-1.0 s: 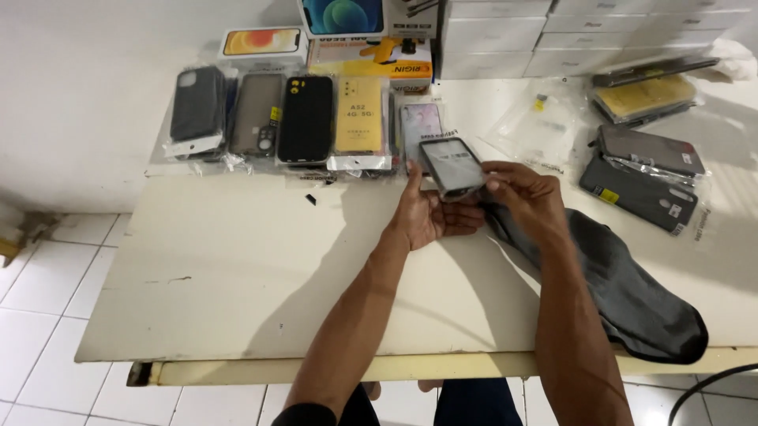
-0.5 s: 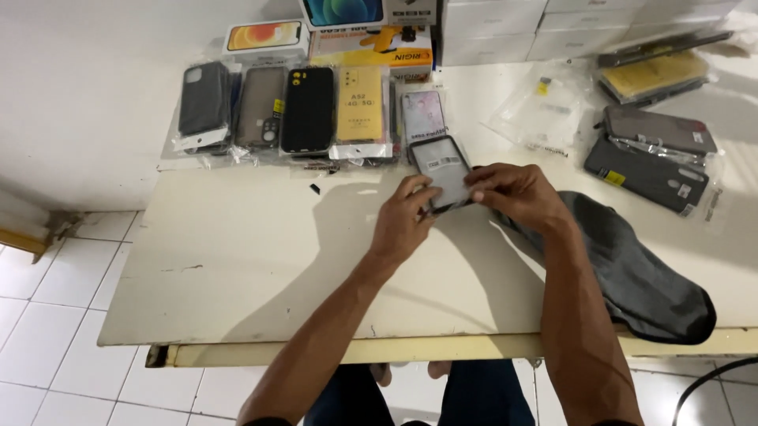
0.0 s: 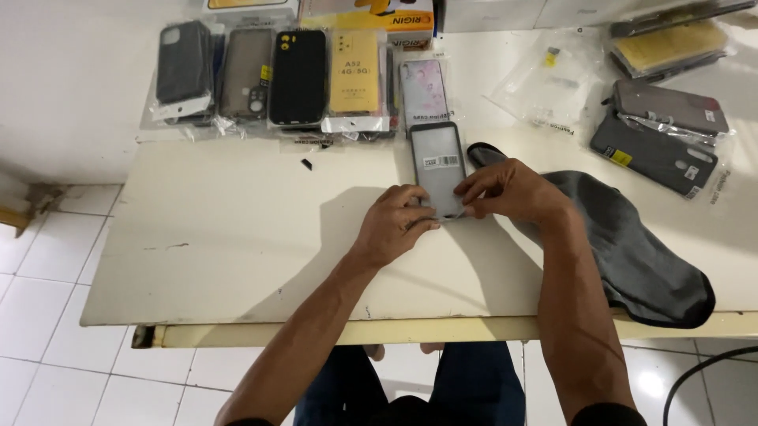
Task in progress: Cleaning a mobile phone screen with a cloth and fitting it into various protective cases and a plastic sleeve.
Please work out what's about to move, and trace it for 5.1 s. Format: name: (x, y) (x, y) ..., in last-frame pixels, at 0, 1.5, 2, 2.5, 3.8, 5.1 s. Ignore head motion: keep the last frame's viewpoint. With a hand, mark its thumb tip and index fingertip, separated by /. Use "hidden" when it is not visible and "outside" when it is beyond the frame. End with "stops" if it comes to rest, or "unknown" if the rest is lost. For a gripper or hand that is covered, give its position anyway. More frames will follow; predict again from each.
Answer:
left hand: (436, 220)/(434, 213) (424, 197)/(422, 198) (420, 195)/(424, 195) (415, 200)/(425, 191) (472, 253)/(447, 218) (455, 239)/(443, 198)
right hand: (465, 216)/(461, 205) (483, 164)/(477, 159) (420, 238)/(451, 196) (426, 237)/(467, 192) (447, 243)/(458, 196) (483, 218)/(499, 174)

